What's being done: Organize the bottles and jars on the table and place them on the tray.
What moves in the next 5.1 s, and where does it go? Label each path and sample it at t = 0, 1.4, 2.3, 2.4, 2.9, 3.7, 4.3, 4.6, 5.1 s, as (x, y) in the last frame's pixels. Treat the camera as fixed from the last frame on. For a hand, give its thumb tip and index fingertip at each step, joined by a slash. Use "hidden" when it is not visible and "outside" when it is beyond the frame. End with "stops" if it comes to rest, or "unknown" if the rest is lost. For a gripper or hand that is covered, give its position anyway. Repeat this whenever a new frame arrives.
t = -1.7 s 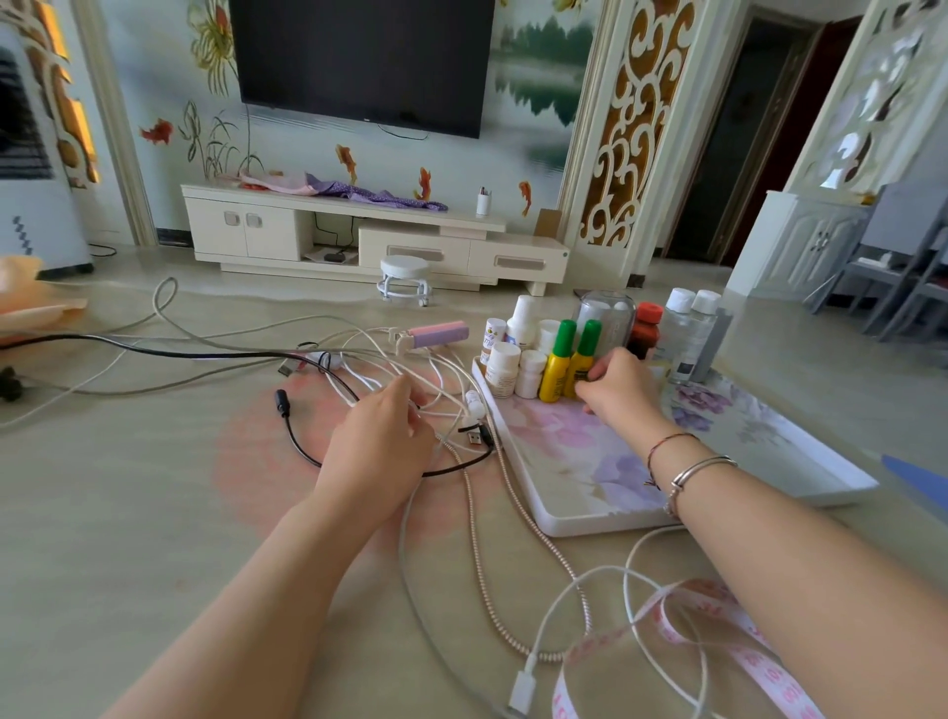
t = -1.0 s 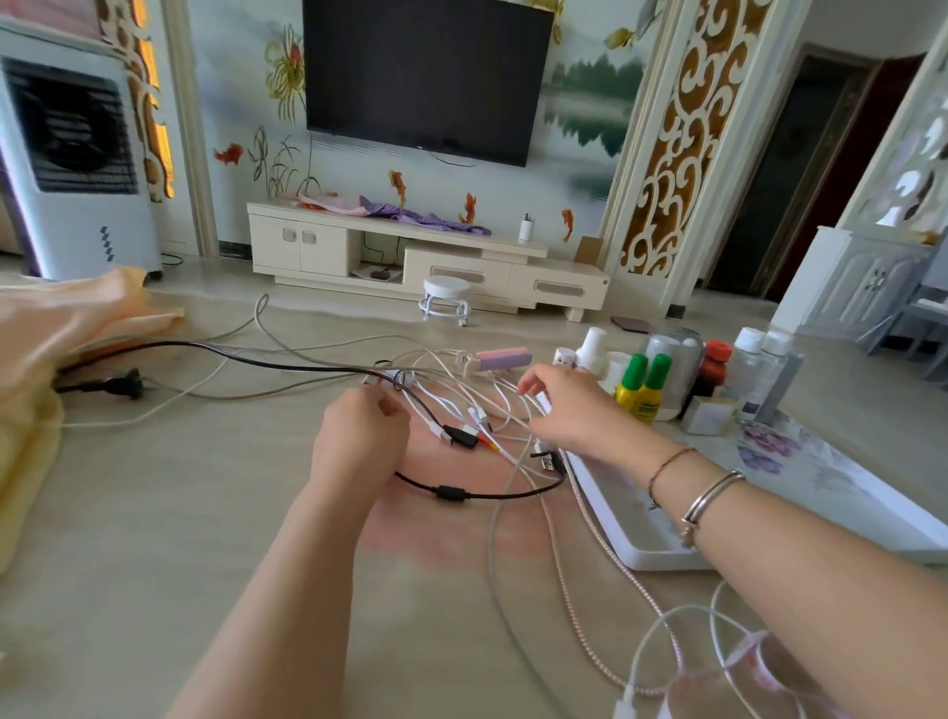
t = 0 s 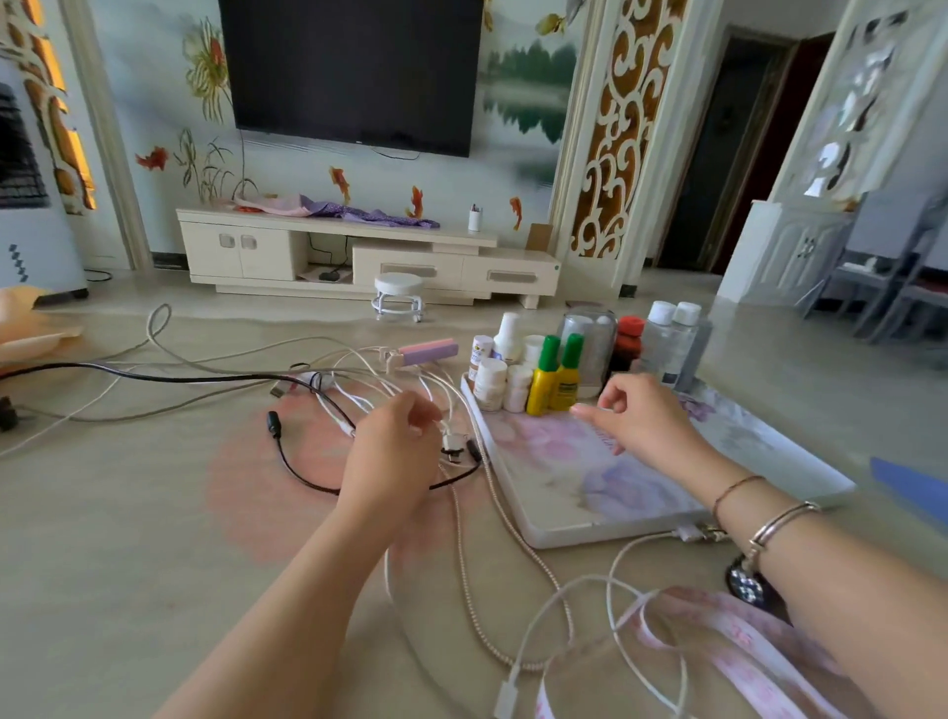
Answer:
black flashlight: (752, 584) (752, 584) (757, 561) (758, 559) (682, 442) (610, 379) stops
left hand: (422, 424)/(441, 415) (481, 435)/(478, 426) (485, 483)/(491, 463) (485, 484)/(494, 466) (485, 481)/(496, 454) (489, 463)/(508, 441) stops
right hand: (570, 405)/(603, 413) (628, 406)/(619, 391) (807, 560)/(764, 544) (818, 560)/(767, 542) (709, 430)/(706, 428) (601, 364)/(615, 354) (629, 395)/(643, 368) (631, 403)/(633, 384) (639, 406)/(635, 394)

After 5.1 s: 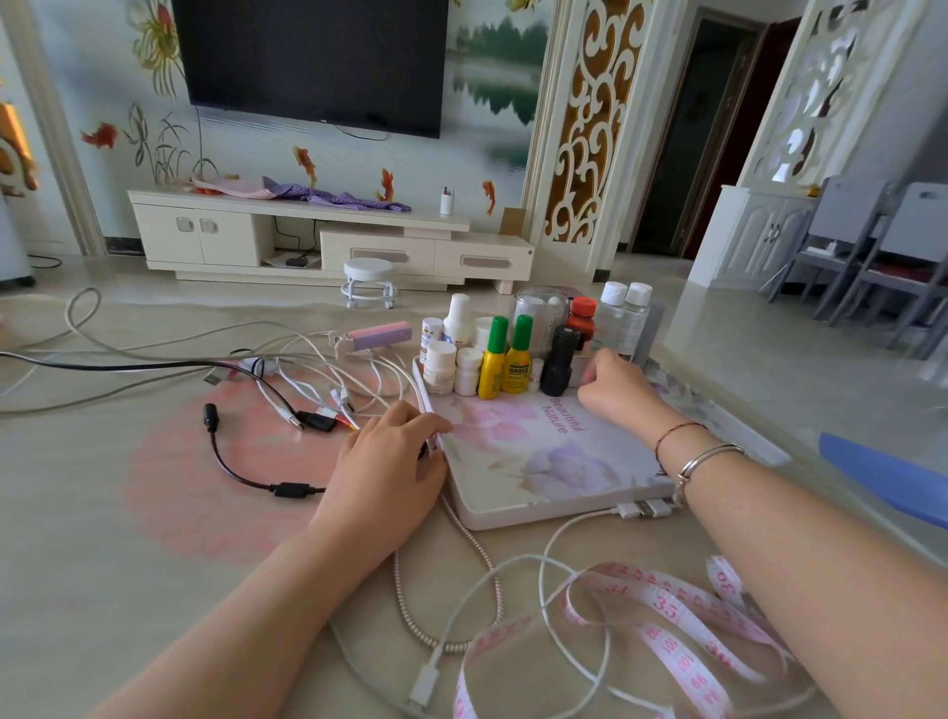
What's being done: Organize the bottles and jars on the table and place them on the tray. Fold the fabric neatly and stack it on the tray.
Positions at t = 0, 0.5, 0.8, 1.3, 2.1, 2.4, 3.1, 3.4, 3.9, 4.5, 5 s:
left hand: (436, 446)/(455, 422) (300, 456)/(332, 454) outside outside outside unknown
right hand: (590, 387)/(587, 375) (442, 450)/(433, 456) (105, 503)/(90, 516) outside outside outside (53, 556)/(117, 535) (30, 270)/(77, 348) (141, 301)/(84, 319) (81, 257)/outside (102, 585)/(167, 581)

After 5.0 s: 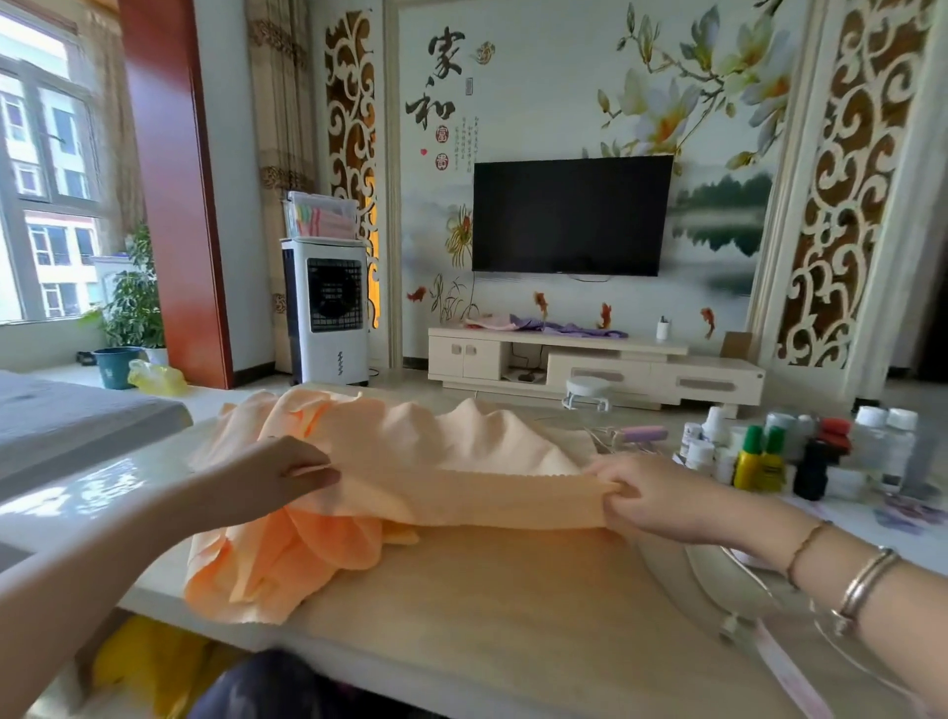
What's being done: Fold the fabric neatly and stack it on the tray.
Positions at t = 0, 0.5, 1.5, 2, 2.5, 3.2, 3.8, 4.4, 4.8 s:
peach fabric piece: (452, 471) (481, 576) (502, 548) (511, 527) (496, 522) (510, 544) (510, 534) (498, 530) (491, 527)
left hand: (352, 477)/(322, 501) (349, 517)/(342, 509) (406, 446)/(399, 454) (458, 507)/(461, 493) (376, 561)/(424, 526) (409, 511)/(388, 520) (432, 492)/(421, 490) (589, 544)/(581, 508) (617, 567)/(586, 513)
right hand: (601, 499)/(606, 515) (626, 553)/(635, 544) (607, 471)/(612, 469) (558, 529)/(558, 497) (654, 585)/(603, 557) (642, 521)/(646, 530) (625, 497)/(630, 495) (662, 511)/(675, 480) (687, 530)/(728, 555)

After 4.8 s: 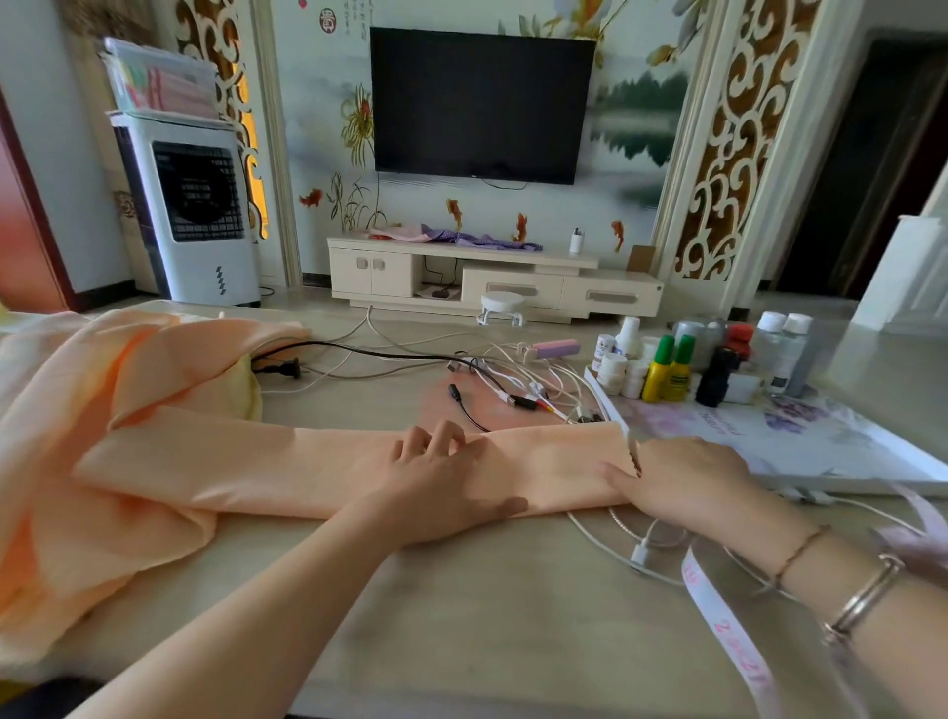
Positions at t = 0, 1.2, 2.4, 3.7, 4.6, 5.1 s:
peach fabric piece: (378, 471) (351, 459) (327, 465) (406, 466) (432, 442) (751, 375)
left hand: (523, 504)/(491, 443) (398, 362)/(445, 425) (318, 431)/(334, 414) (436, 417)/(404, 446) (456, 495)/(453, 427) (727, 352)/(729, 341)
right hand: (599, 455)/(638, 476) (386, 417)/(401, 427) (356, 474)/(369, 429) (475, 410)/(458, 432) (462, 430)/(475, 413) (769, 383)/(756, 392)

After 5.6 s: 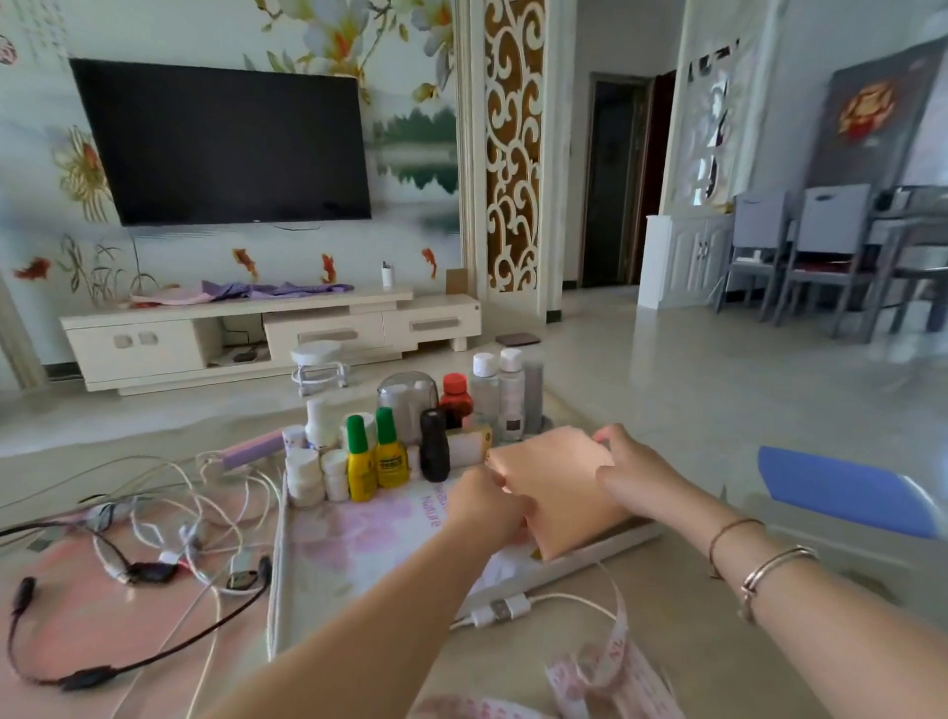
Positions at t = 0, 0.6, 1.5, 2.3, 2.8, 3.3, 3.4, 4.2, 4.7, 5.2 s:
peach fabric piece: (563, 486) (549, 499) (458, 717) stops
pink and white measuring tape: (592, 682) (592, 682) outside (113, 616) (62, 668) (48, 602) (22, 605) outside outside outside
left hand: (531, 501)/(510, 485) (532, 507)/(512, 486) outside outside outside/(35, 547) outside outside (167, 680)/(235, 644) (138, 605)/(133, 601) outside
right hand: (606, 472)/(596, 438) (609, 512)/(596, 517) outside (175, 668)/(212, 629) (93, 682)/(135, 636) (213, 598)/(242, 631) (273, 538)/(304, 570) outside outside (30, 541)/(69, 493)

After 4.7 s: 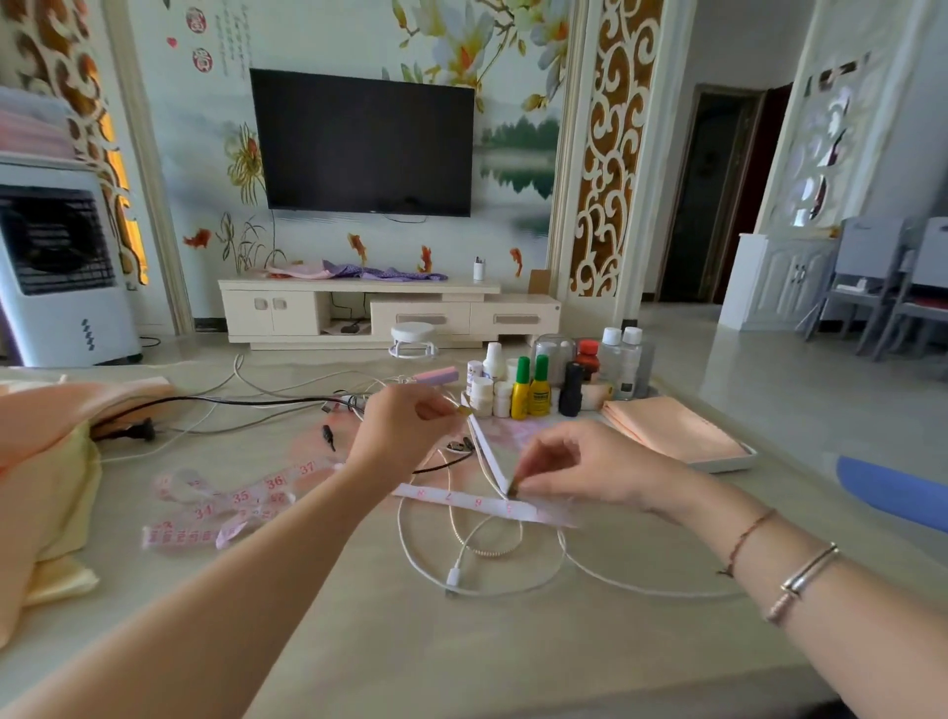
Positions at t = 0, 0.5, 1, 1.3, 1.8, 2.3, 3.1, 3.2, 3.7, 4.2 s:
pink and white measuring tape: (393, 486) (456, 437) (493, 409) (408, 431) (370, 348) (384, 409) (393, 387) (401, 350) (373, 352) (342, 320)
left hand: (458, 420)/(455, 417) (461, 371)/(461, 356) (497, 465)/(498, 452) (345, 425)/(356, 445) (361, 342)/(354, 344) (374, 306)/(345, 353) (333, 305)/(316, 341) (331, 318)/(310, 360) (353, 277)/(373, 312) (386, 302)/(386, 339)
right hand: (517, 492)/(514, 483) (479, 354)/(492, 337) (531, 325)/(530, 315) (493, 437)/(498, 437) (421, 370)/(408, 374) (357, 408)/(354, 421) (331, 305)/(357, 335) (357, 256)/(386, 284) (377, 177)/(334, 202) (355, 167)/(361, 164)

